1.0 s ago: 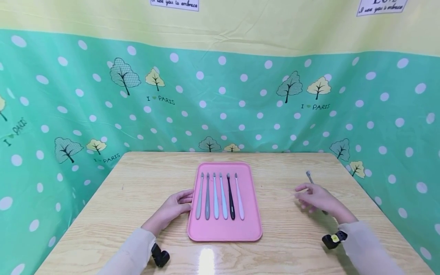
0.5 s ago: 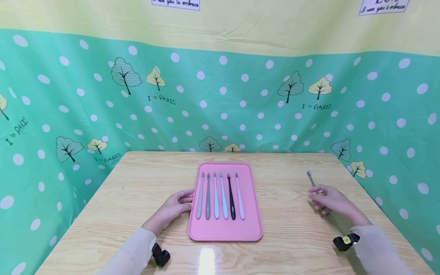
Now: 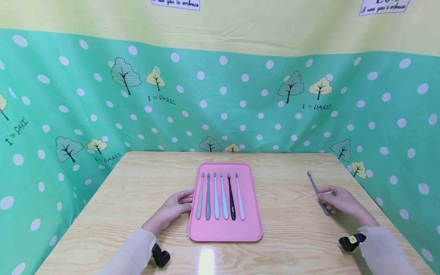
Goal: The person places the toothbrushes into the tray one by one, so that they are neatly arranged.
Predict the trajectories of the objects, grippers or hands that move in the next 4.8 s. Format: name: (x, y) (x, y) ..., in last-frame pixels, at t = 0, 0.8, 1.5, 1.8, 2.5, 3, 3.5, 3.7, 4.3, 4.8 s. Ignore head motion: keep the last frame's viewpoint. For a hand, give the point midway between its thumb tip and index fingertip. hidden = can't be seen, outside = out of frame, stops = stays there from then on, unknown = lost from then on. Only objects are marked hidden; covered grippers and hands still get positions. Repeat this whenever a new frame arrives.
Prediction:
dark gray toothbrush: (318, 193) (318, 193) (317, 193) (317, 194) (317, 194) (316, 194) (310, 193) (307, 192) (294, 194) (280, 195)
right hand: (319, 195) (323, 199) (322, 201) (321, 202) (321, 203) (319, 203) (312, 203) (309, 202) (294, 205) (281, 206)

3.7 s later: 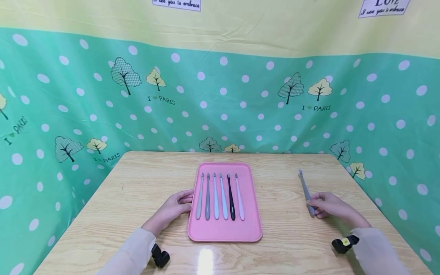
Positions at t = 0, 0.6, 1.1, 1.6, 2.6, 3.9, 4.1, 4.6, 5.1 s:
dark gray toothbrush: (307, 193) (293, 194) (279, 196) (267, 196) (250, 195) stops
right hand: (308, 203) (294, 205) (280, 207) (266, 207) (250, 205) (246, 206) stops

